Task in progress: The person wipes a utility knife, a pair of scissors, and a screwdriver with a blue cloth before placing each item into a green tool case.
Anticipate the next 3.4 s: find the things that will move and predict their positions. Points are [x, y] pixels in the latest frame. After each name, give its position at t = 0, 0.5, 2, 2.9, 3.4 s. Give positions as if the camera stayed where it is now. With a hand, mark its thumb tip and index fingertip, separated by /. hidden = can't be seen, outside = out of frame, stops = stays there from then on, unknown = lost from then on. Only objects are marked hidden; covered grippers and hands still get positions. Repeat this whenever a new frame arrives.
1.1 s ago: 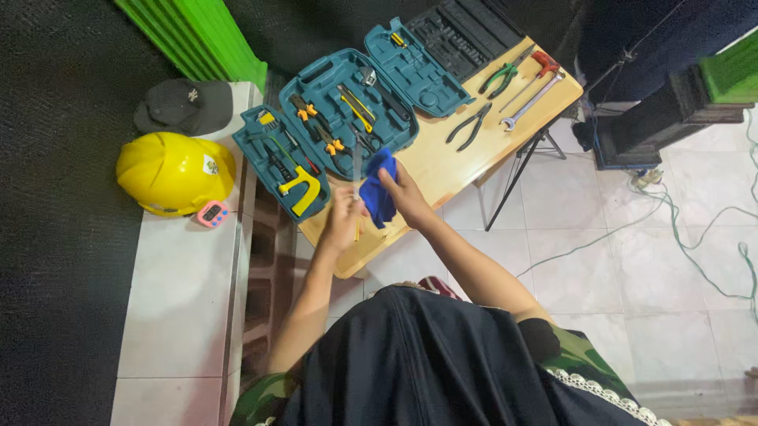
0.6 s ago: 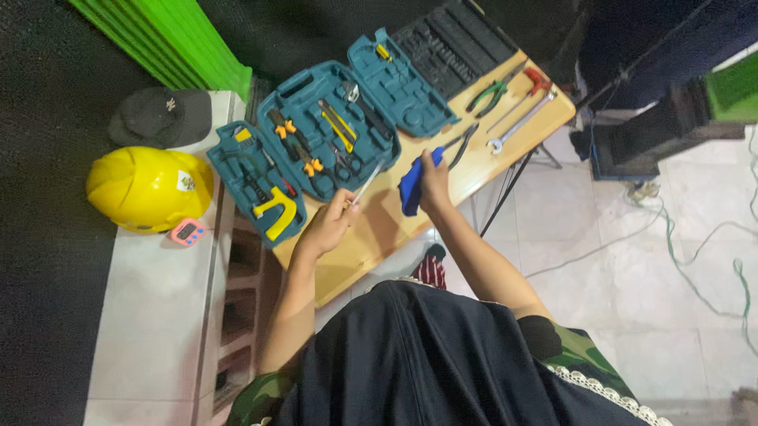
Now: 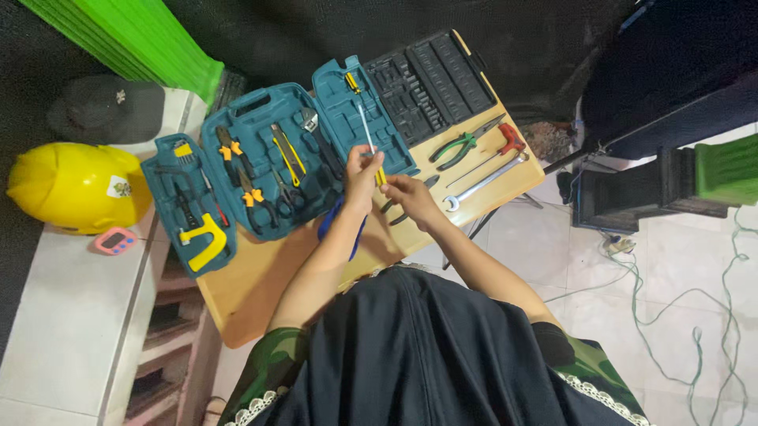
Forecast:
long screwdriver with yellow and black handle: [372, 148] [393, 143] [375, 137] [374, 140] [371, 144]
left hand: [381, 154]/[375, 151] [367, 148]/[360, 124] [364, 155]/[368, 128] [368, 156]/[367, 131] [340, 207]/[324, 180]
right hand: [383, 188]/[379, 182] [402, 171]/[407, 164] [387, 165]/[382, 151] [389, 169]/[381, 157] [360, 192]/[358, 159]

